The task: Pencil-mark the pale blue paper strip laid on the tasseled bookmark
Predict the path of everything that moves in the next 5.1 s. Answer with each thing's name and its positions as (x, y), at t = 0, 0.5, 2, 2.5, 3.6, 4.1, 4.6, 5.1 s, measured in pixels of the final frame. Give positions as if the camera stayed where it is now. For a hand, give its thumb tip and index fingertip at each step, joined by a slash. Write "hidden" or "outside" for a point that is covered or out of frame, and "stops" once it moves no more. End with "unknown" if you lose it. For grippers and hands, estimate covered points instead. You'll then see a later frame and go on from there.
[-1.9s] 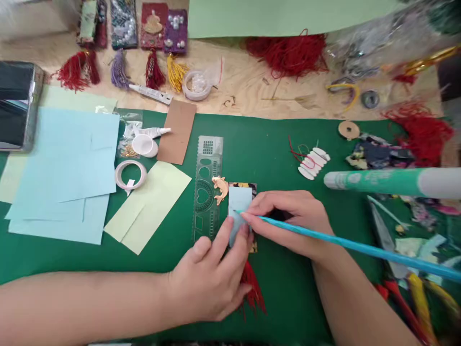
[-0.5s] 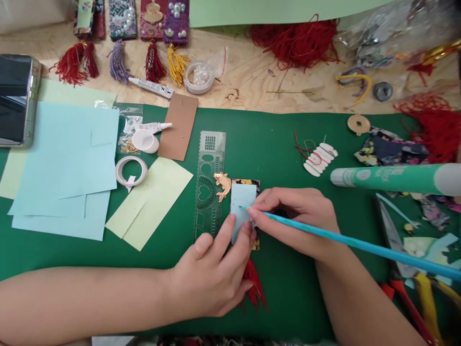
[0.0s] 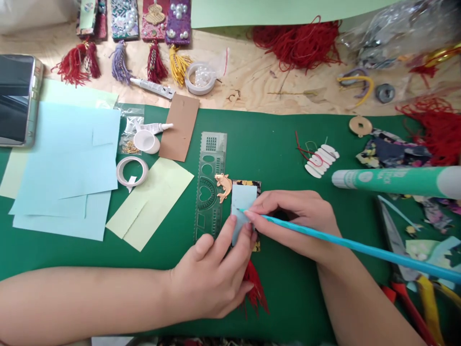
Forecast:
long blue pencil: (352, 244) (349, 244) (347, 239) (349, 240) (346, 240) (344, 242) (341, 242) (340, 241)

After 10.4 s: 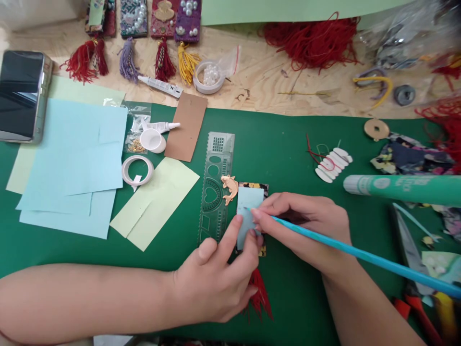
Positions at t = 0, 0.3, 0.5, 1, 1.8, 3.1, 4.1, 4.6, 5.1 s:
long blue pencil: (356, 252) (369, 242) (392, 277) (426, 270) (393, 238) (382, 235) (381, 237) stops
right hand: (253, 212)/(267, 228) (263, 201)/(280, 216) (268, 195)/(277, 197) (274, 193)/(274, 192) (252, 206)/(261, 216) (249, 207)/(256, 217) (250, 208)/(257, 218) stops

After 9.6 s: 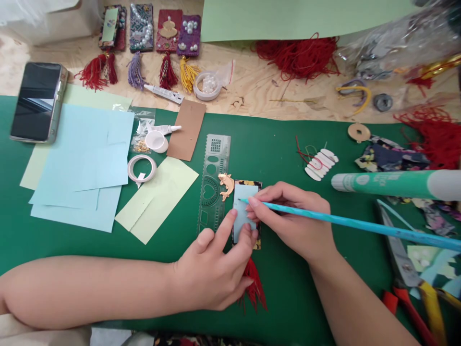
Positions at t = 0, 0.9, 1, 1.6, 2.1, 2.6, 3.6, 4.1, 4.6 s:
long blue pencil: (352, 223) (356, 228) (355, 229) (354, 230) (356, 225) stops

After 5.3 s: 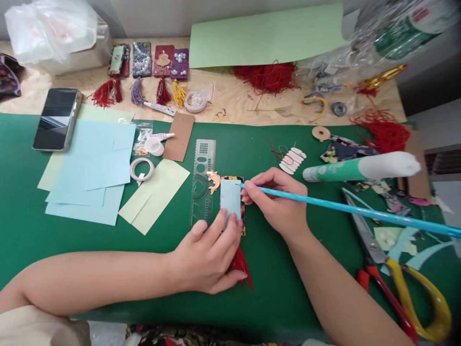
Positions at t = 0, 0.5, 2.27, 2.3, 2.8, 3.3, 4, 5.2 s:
long blue pencil: (346, 208) (318, 201) (324, 215) (326, 214) (323, 210) (325, 212) (325, 222) (338, 216)
small pale blue paper strip: (230, 203) (230, 204) (230, 202) (230, 202) (222, 212) (222, 212) (226, 200) (229, 198)
left hand: (246, 270)/(241, 224) (255, 270)/(240, 225) (239, 258)/(237, 222) (239, 258)/(238, 222) unknown
right hand: (243, 181)/(252, 188) (231, 193)/(241, 195) (230, 197)/(240, 203) (231, 196)/(241, 202) (232, 190)/(245, 193) (232, 190)/(244, 193) (228, 199)/(241, 199) (235, 194)/(248, 196)

